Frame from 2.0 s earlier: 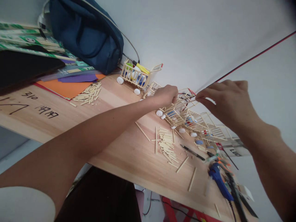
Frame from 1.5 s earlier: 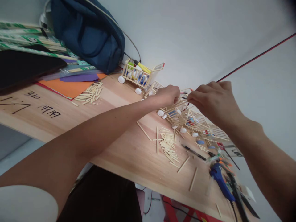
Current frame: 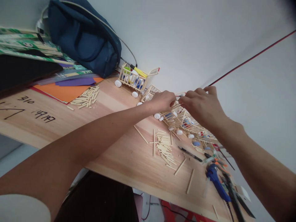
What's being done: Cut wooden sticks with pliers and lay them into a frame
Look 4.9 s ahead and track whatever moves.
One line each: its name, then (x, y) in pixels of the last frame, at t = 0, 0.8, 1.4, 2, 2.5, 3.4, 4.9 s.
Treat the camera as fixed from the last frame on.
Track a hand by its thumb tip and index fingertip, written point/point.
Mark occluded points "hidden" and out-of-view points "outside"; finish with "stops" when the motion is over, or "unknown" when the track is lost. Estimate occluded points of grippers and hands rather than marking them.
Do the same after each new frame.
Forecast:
long wooden stick: (176, 106) (175, 107) (173, 107) (198, 115) (206, 125) (160, 132) (142, 130)
left hand: (168, 107)/(171, 107) (168, 107)/(171, 108) (165, 98)/(170, 99) (165, 83)/(168, 85) (160, 81)/(162, 82) (126, 124)/(131, 119) (126, 127)/(128, 128)
right hand: (184, 102)/(184, 106) (183, 102)/(179, 105) (184, 102)/(180, 105) (214, 114)/(212, 116) (228, 126)/(222, 128) (176, 139)/(171, 140) (154, 138)/(151, 139)

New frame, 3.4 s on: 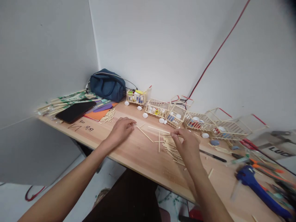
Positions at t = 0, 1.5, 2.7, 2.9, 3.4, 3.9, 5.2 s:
long wooden stick: (160, 130) (147, 132) (149, 131) (157, 127) (183, 119) (175, 123) (157, 129)
left hand: (133, 127)/(137, 124) (134, 130)/(136, 131) (134, 129)/(137, 130) (134, 128)/(136, 129) (133, 128)/(135, 130) (134, 128)/(136, 130) (135, 131)/(135, 133)
right hand: (173, 133)/(171, 135) (158, 137)/(156, 138) (161, 133)/(158, 134) (170, 131)/(167, 133) (194, 113)/(192, 117) (185, 123)/(184, 126) (170, 133)/(167, 135)

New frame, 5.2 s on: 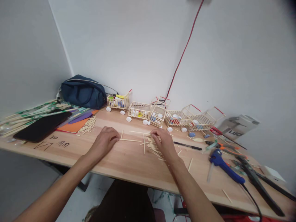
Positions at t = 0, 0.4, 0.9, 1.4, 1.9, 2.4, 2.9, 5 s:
long wooden stick: (141, 133) (142, 132) (141, 134) (143, 133) (148, 130) hidden hidden (138, 133)
left hand: (119, 138)/(120, 140) (119, 138)/(120, 140) (119, 132)/(120, 132) (130, 124)/(133, 124) (147, 131)/(147, 131) (144, 129)/(141, 132) (143, 129)/(141, 132) (124, 126)/(125, 128)
right hand: (153, 135)/(151, 137) (153, 134)/(152, 137) (152, 135)/(152, 138) (154, 134)/(153, 137) (151, 131)/(151, 134) (145, 130)/(145, 133) (145, 130)/(144, 133) (149, 134)/(148, 136)

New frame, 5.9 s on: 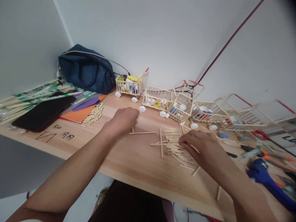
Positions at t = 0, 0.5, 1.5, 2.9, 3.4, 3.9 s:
long wooden stick: (169, 141) (203, 150) (225, 99) (155, 123) (146, 120) (143, 121)
medium wooden stick: (161, 142) (163, 146) hidden (222, 171) stops
left hand: (131, 120)/(133, 121) (165, 143)/(156, 143) (205, 160)/(203, 163) (133, 136)/(136, 139) (131, 132)/(136, 136) (129, 116)/(134, 116)
right hand: (182, 142)/(182, 147) (225, 157)/(221, 156) (235, 117)/(229, 117) (170, 125)/(168, 127) (159, 121)/(157, 123) (155, 121)/(154, 123)

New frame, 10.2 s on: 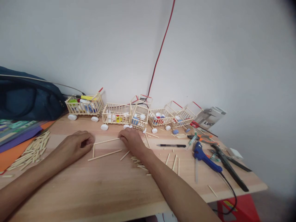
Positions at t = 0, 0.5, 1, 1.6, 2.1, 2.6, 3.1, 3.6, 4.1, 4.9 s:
long wooden stick: (108, 141) (108, 141) (108, 139) (108, 137) (108, 135) (120, 131) (128, 125) (141, 132) (138, 135) (161, 116)
L-shaped wooden stick frame: (105, 155) (105, 155) (105, 155) (105, 155) (105, 155) (105, 155) (106, 156) (110, 163) (120, 157) (116, 158)
left hand: (92, 143)/(89, 147) (93, 143)/(89, 147) (93, 143)/(89, 146) (94, 140)/(94, 139) (92, 139)/(93, 139) (94, 139)/(97, 139) (100, 159)/(98, 160) (98, 158)/(99, 161) (109, 152)/(111, 155) (108, 156)/(108, 156)
right hand: (121, 137)/(120, 139) (121, 137)/(120, 139) (120, 136)/(120, 138) (121, 135)/(120, 137) (123, 133)/(122, 135) (119, 133)/(117, 131) (129, 124)/(125, 126) (140, 133)/(135, 132) (135, 135)/(130, 135) (165, 113)/(152, 114)

